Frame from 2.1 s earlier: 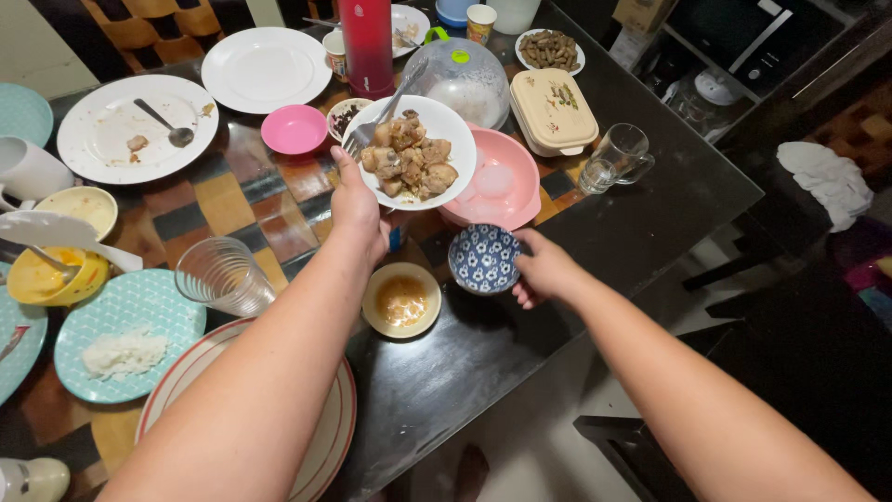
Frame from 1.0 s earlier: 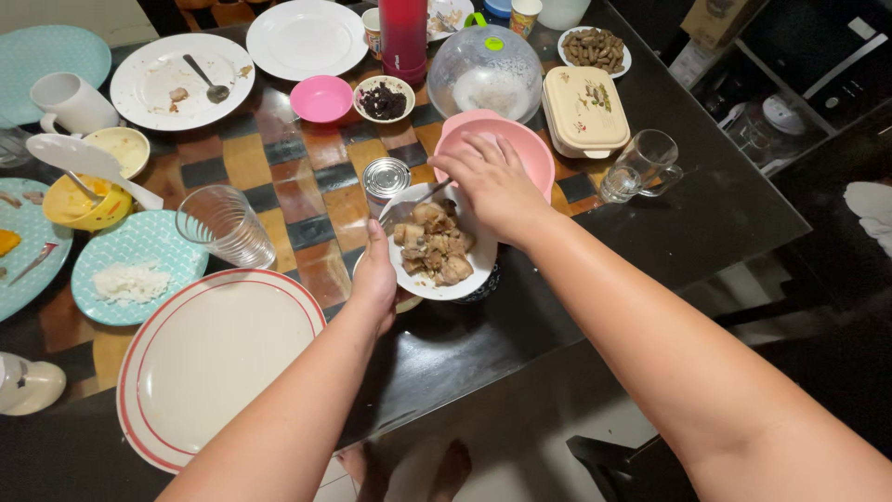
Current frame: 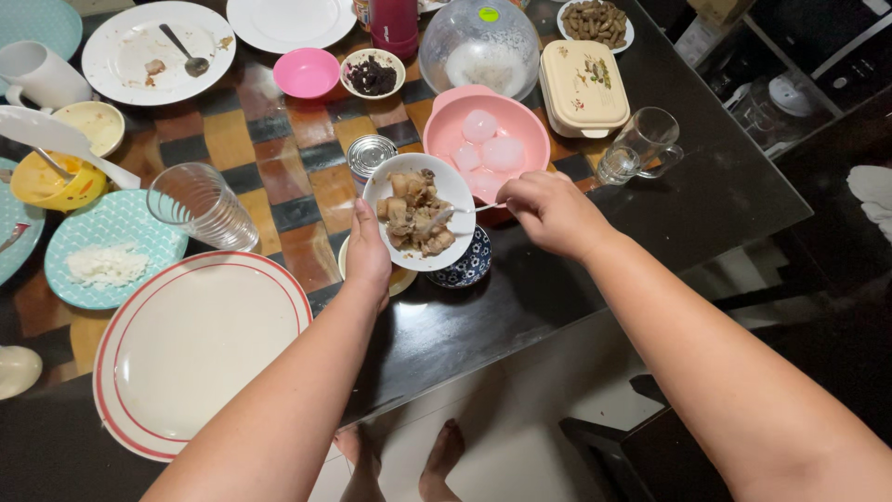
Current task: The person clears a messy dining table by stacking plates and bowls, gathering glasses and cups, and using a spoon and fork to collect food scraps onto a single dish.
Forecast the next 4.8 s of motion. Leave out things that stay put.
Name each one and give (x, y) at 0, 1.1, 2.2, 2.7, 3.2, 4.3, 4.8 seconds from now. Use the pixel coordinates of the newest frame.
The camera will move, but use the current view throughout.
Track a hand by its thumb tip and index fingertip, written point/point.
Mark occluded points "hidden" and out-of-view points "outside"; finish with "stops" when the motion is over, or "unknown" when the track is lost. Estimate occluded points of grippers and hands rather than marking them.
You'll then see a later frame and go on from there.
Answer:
white bowl: (418, 212) (410, 214) (408, 204) (407, 205) (405, 199) stops
metal fork: (464, 211) (462, 192) (471, 204) (459, 215) (461, 179) (497, 232) (485, 247)
cooked meat pieces: (417, 213) (408, 215) (418, 215) (417, 213) (415, 209) (452, 249) (453, 257)
left hand: (357, 202)/(373, 195) (352, 203)/(368, 194) (353, 191)/(365, 174) (358, 192)/(369, 173) (354, 185)/(367, 163) stops
right hand: (519, 207)/(507, 200) (499, 199)/(492, 194) (519, 198)/(506, 194) (503, 210)/(492, 207) (515, 179)/(501, 174) (544, 236)/(529, 228) (526, 247)/(515, 241)

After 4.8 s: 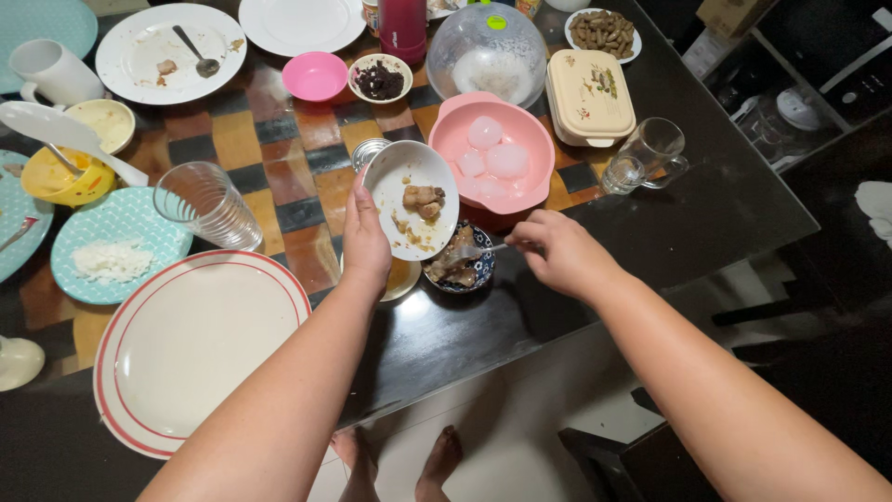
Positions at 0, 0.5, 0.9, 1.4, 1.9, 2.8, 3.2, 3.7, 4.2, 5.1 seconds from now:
white bowl: (410, 199) (414, 201) (409, 198) (402, 190) (405, 189) (413, 185) (419, 194) (421, 181) (429, 184) (363, 221)
metal fork: (485, 250) (479, 186) (474, 225) (487, 218) (468, 206) (485, 229) (475, 211) (469, 224) (472, 188) (377, 237)
left hand: (358, 187)/(370, 167) (360, 186)/(375, 166) (357, 190)/(368, 167) (352, 182)/(360, 155) (345, 183)/(360, 157) (355, 178)/(366, 154) (366, 186)/(378, 161) (365, 176)/(376, 149) (373, 173)/(390, 147) (283, 223)/(324, 218)
right hand: (526, 251)/(516, 244) (516, 196)/(513, 188) (509, 227)/(504, 222) (533, 228)/(528, 219) (511, 212)/(508, 206) (528, 230)/(513, 223) (529, 202)/(517, 197) (510, 229)/(504, 225) (519, 198)/(511, 190) (418, 210)/(416, 193)

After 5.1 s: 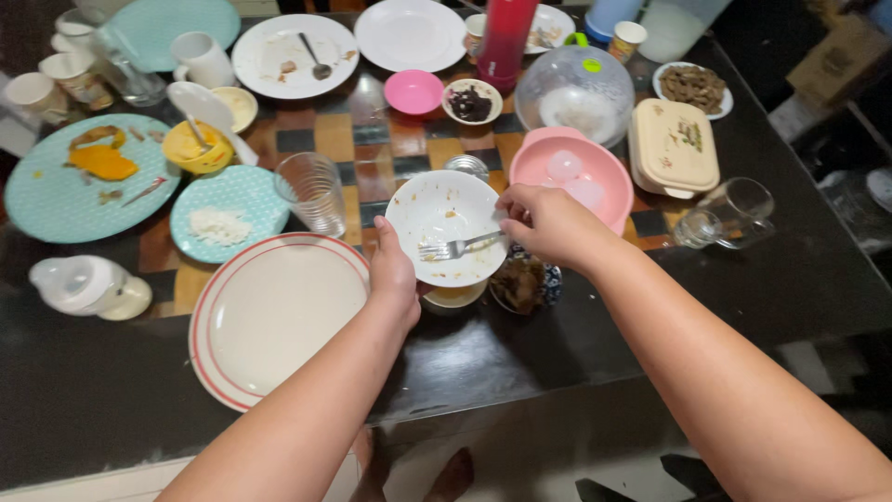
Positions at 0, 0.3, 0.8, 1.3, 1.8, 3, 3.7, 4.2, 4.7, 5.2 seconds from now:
white bowl: (446, 229) (327, 240) (159, 196) (271, 83) (326, 111) (338, 134) stops
metal fork: (461, 245) (349, 252) (199, 191) (300, 88) (347, 114) (356, 132) (371, 114) (388, 124) (352, 141) (358, 137)
small bright pink bowl: (414, 92) (414, 92) (414, 92) (414, 92) (414, 92) (409, 91) (338, 127) stops
left hand: (378, 219)/(409, 220) (236, 241)/(288, 234) (42, 206)/(124, 192) (179, 61)/(249, 68) (262, 77)/(291, 104) (298, 127)/(283, 116) (304, 111)/(291, 108) (314, 114)/(300, 109) (297, 103)/(287, 104) (270, 72)/(274, 76)
right hand: (505, 226)/(503, 211) (384, 207)/(378, 182) (235, 154)/(235, 168) (320, 70)/(320, 86) (365, 106)/(371, 115) (422, 96)/(421, 102) (366, 115)/(366, 106) (406, 95)/(411, 99) (384, 140)/(374, 134) (332, 82)/(336, 81)

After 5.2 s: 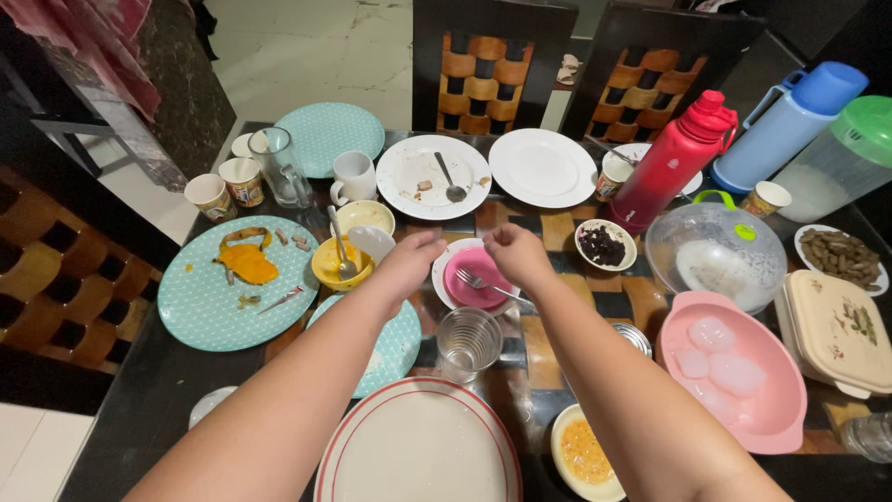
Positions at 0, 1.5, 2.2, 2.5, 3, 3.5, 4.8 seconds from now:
clean white plate: (542, 167) (536, 166) (551, 178) (541, 206) (495, 284) (451, 374) (411, 479)
left hand: (442, 244)/(434, 236) (503, 176)/(488, 181) (496, 165)/(469, 177) (472, 161)/(482, 178) (404, 267)/(410, 267) (346, 450)/(337, 414) outside
right hand: (488, 245)/(490, 242) (544, 183)/(541, 183) (615, 196)/(602, 193) (634, 225)/(615, 222) (602, 332)/(581, 314) (575, 439)/(548, 419) outside

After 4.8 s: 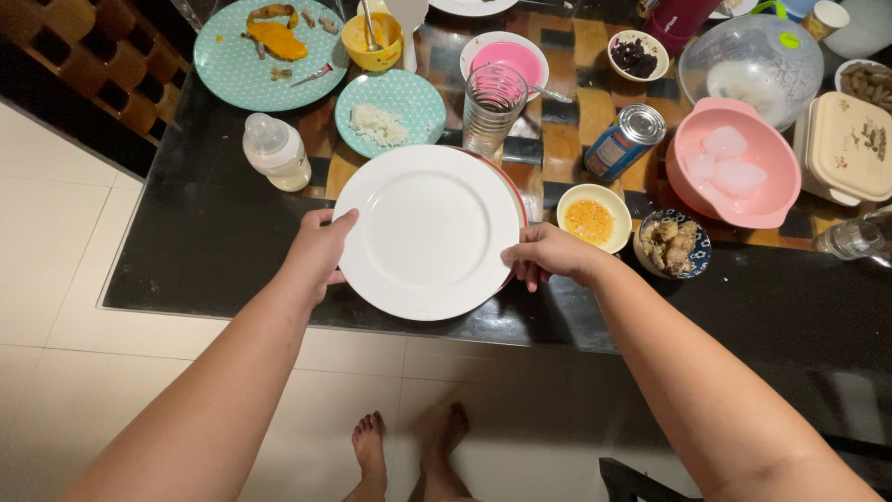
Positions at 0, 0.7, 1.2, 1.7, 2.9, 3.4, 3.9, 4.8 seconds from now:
white plate with food stains: (471, 4) (471, 4) (471, 4) (471, 4) outside outside outside outside
small meat scrap: outside outside outside outside outside outside outside (535, 5)
left hand: (355, 212)/(340, 216) (386, 219)/(365, 211) (470, 59)/(456, 46) outside outside outside outside outside
right hand: (504, 255)/(513, 264) (516, 243)/(528, 258) (534, 127)/(544, 147) (495, 2)/(502, 13) outside/(498, 5) outside outside outside

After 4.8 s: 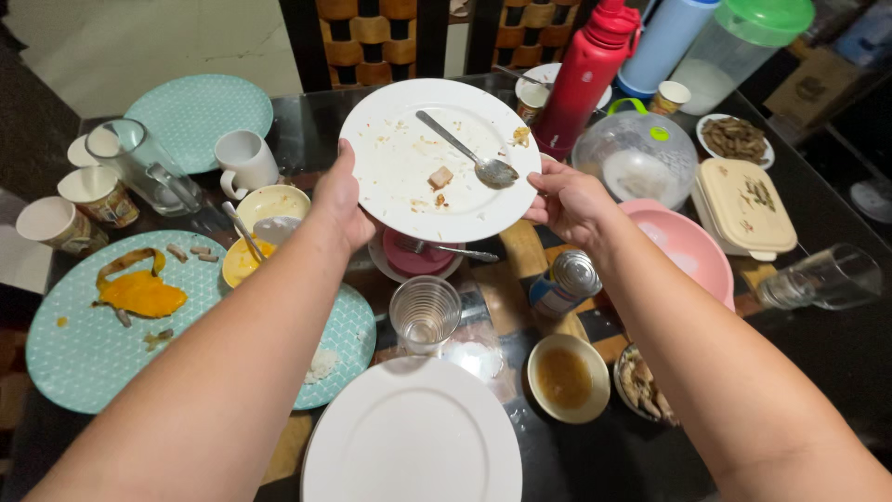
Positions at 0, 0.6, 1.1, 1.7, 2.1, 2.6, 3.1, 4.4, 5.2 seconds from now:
white plate with food stains: (439, 159) (505, 255) (485, 368) (256, 410) (7, 367) outside (22, 318) (45, 299) (13, 322)
metal spoon: (468, 151) (541, 242) (527, 349) (308, 359) (68, 306) outside (141, 312) (132, 321) (163, 306)
small meat scrap: (440, 177) (514, 278) (488, 399) (276, 433) (41, 394) (3, 346) hidden hidden hidden
left hand: (343, 139)/(387, 143) (455, 291)/(483, 272) (422, 447)/(454, 402) outside/(163, 493) outside outside outside outside outside
right hand: (533, 172)/(518, 164) (633, 287)/(612, 270) (632, 311)/(610, 294) (294, 377)/(274, 351) outside outside (131, 340)/(104, 347) (102, 350)/(74, 342) (137, 331)/(116, 319)

